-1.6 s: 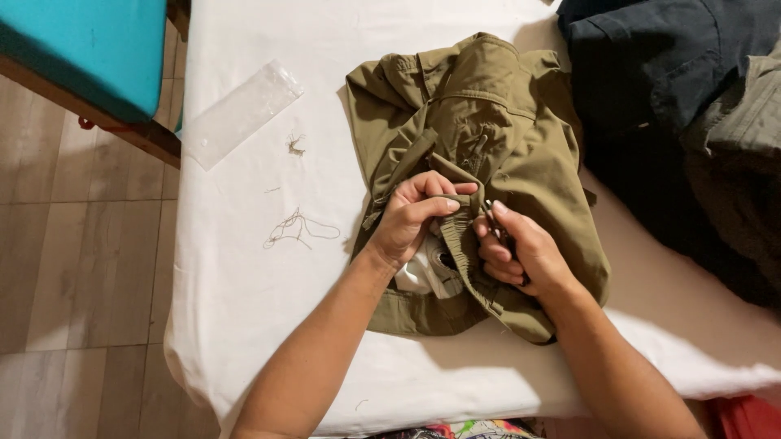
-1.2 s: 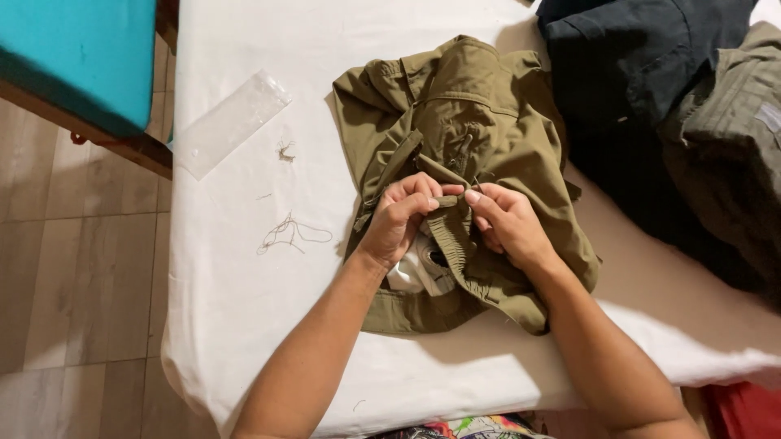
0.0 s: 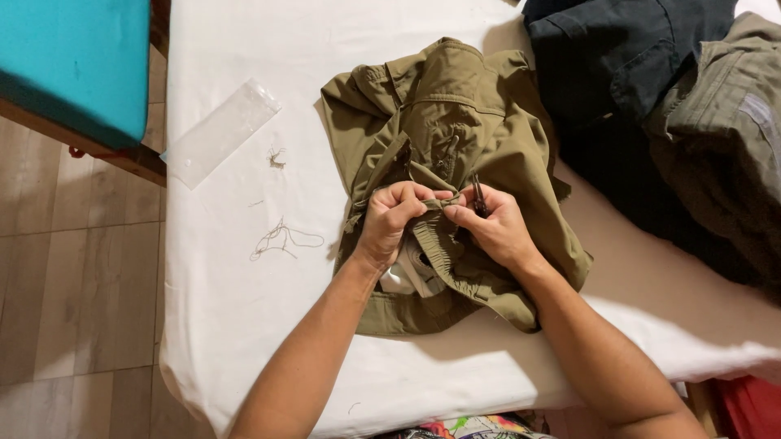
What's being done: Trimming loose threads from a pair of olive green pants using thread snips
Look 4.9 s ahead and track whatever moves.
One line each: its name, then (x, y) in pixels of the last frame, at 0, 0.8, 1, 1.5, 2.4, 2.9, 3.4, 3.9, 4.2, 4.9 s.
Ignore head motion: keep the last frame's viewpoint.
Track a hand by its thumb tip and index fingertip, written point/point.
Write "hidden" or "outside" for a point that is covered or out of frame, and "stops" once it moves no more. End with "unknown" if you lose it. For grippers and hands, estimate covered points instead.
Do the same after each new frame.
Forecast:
black thread snips: (480, 200) (480, 200) (479, 200) (481, 198) (482, 198) (501, 199) (495, 218) (496, 349) hidden hidden
left hand: (432, 204)/(412, 220) (435, 200)/(411, 218) (435, 203)/(411, 218) (445, 208)/(418, 218) (443, 204)/(418, 213) (445, 207)/(421, 215) (417, 203)/(436, 196) (383, 208)/(413, 180) (390, 211)/(411, 180) (397, 143)/(394, 154)
right hand: (448, 208)/(456, 206) (448, 208)/(457, 206) (448, 209)/(458, 207) (449, 206)/(457, 206) (450, 204)/(458, 206) (471, 203)/(472, 202) (464, 209)/(472, 201) (462, 353)/(467, 351) (466, 327)/(460, 323) (472, 116)/(466, 115)

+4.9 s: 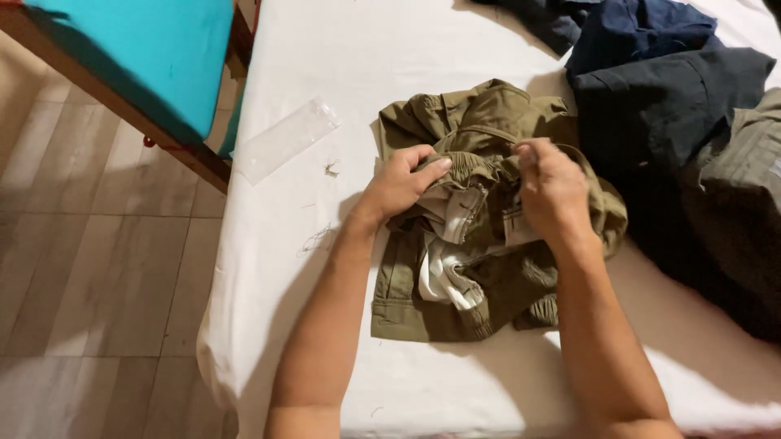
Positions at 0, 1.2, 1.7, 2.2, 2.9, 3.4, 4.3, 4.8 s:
olive green pants: (486, 207) (499, 206) (498, 204) (498, 202) (496, 174) (495, 169) (491, 205) (491, 205)
black thread snips: hidden hidden hidden hidden (485, 203) (485, 204) (583, 198) (557, 183)
left hand: (448, 168)/(443, 178) (463, 190)/(460, 169) (455, 163)/(444, 168) (461, 162)/(453, 166) (465, 170)/(458, 170) (462, 166)/(458, 168) (447, 172)/(450, 164) (444, 190)/(448, 163)

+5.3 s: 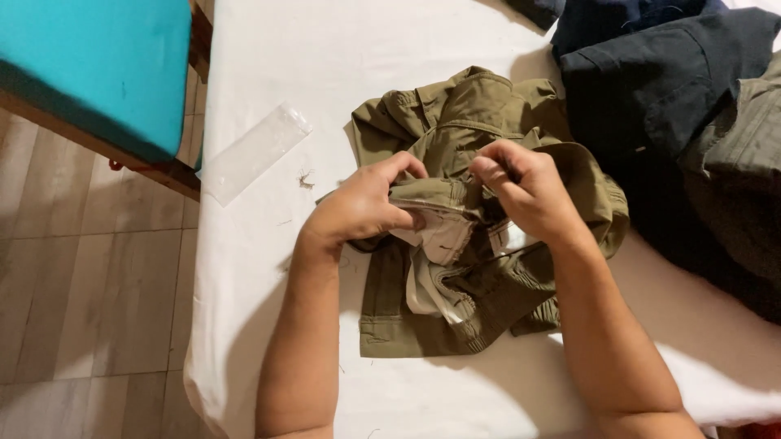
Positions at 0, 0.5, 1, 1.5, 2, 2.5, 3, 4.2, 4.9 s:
olive green pants: (476, 210) (476, 212) (485, 206) (479, 202) (481, 190) (480, 210) stops
black thread snips: (518, 185) (501, 184) (518, 174) (533, 165) (548, 156) (538, 164) (528, 172) (520, 158) (510, 181)
left hand: (419, 229)/(428, 183) (385, 173)/(395, 147) (382, 174)/(390, 158) (509, 271)/(506, 216) (539, 235)/(521, 222) (482, 172)/(456, 182) (451, 222)/(438, 204) (469, 221)/(445, 140) (411, 118)/(425, 131)
right hand: (474, 163)/(466, 170) (464, 193)/(467, 190) (534, 144)/(568, 147) (522, 147)/(532, 121) (512, 154)/(513, 149) (507, 190)/(507, 181) (500, 204)/(509, 179) (487, 166)/(480, 170) (491, 199)/(505, 177)

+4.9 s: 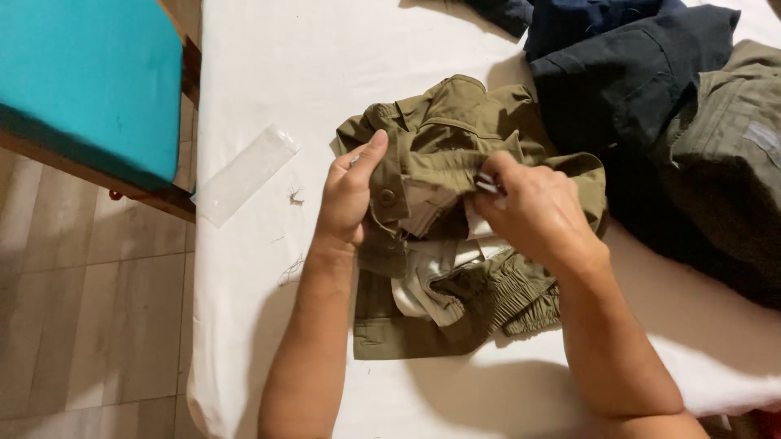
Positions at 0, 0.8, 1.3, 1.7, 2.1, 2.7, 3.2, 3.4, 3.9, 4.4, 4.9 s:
olive green pants: (459, 217) (465, 221) (464, 219) (463, 218) (439, 212) (447, 209) (437, 187) stops
black thread snips: (488, 184) (582, 177) (588, 165) (547, 146) (504, 126) (437, 95) (493, 214) (486, 221) (489, 208) (493, 201) (472, 222)
left hand: (385, 131)/(401, 142) (424, 204)/(414, 181) (424, 236)/(421, 216) (420, 254)/(409, 249) (413, 284)/(405, 261) (439, 217)/(428, 188) (450, 222)/(436, 193) (446, 218)/(437, 192) (449, 211)/(446, 202) (446, 218)/(442, 226) (444, 212)/(442, 213)
right hand: (472, 203)/(484, 180) (562, 207)/(587, 206) (552, 198)/(586, 166) (582, 160)/(572, 153) (451, 46)/(439, 46) (408, 117)/(420, 100) (465, 221)/(463, 204) (460, 223)/(460, 215) (459, 208)/(458, 207) (463, 207)/(465, 200) (456, 214)/(457, 205)

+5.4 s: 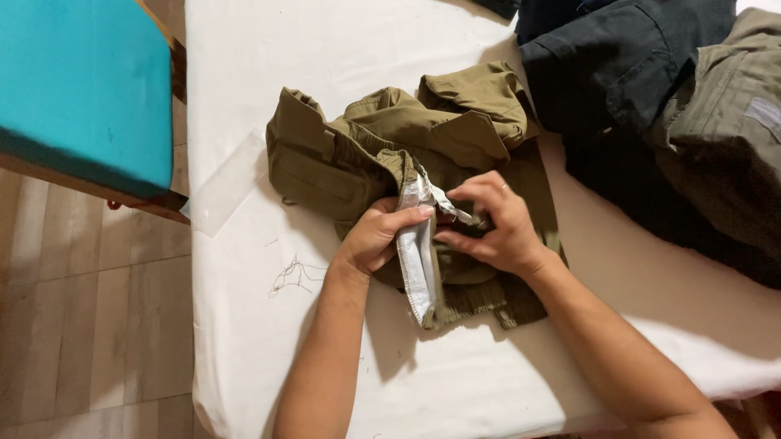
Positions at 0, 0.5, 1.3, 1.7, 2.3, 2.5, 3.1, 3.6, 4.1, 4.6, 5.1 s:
black thread snips: (476, 219) (479, 208) (456, 222) (453, 217) (452, 217) (452, 217) (447, 214) stops
left hand: (434, 210)/(430, 211) (442, 205)/(437, 205) (440, 204)/(439, 200) (441, 203)/(438, 199) (440, 204)/(436, 199) (440, 204)/(437, 199) (420, 200)/(426, 187) (416, 207)/(426, 190) (416, 205)/(427, 188) (416, 207)/(426, 188) (410, 203)/(423, 180)
right hand: (440, 225)/(455, 195) (450, 210)/(450, 202) (456, 205)/(440, 232) (454, 198)/(438, 223) (452, 200)/(440, 223) (452, 200)/(441, 222) (446, 197)/(436, 220) (443, 195)/(434, 219) (442, 195)/(433, 218) (440, 194)/(432, 217) (446, 191)/(436, 215)

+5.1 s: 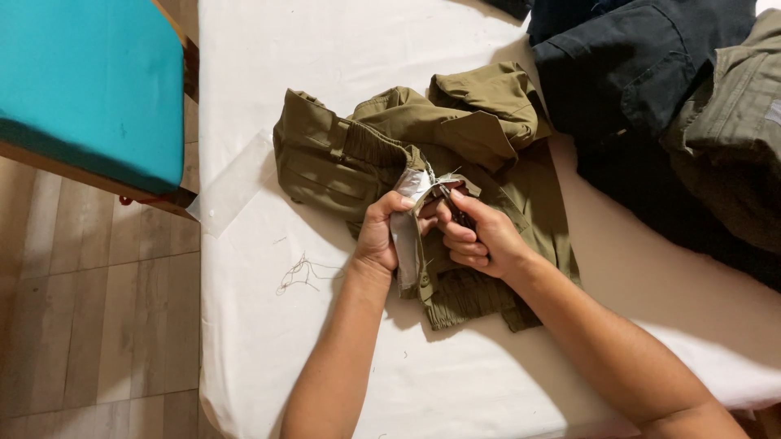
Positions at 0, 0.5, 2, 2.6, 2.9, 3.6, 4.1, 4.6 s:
olive green pants: (430, 185) (430, 185) (439, 191) (436, 202) (433, 200) (427, 194) stops
black thread snips: (456, 210) (452, 210) (478, 203) (496, 174) (482, 187) (445, 219) (427, 210) (431, 212)
left hand: (418, 202)/(431, 179) (410, 208)/(418, 195) (446, 209)/(426, 208) (420, 220)/(416, 223) (421, 190)/(411, 194) (386, 179)/(387, 178) (384, 182)/(388, 195) (388, 177)/(391, 192)
right hand: (454, 190)/(443, 215) (451, 192)/(440, 215) (457, 204)/(450, 204) (474, 186)/(471, 188) (509, 162)/(489, 157) (434, 179)/(412, 211) (416, 188)/(412, 222) (414, 184)/(417, 222)

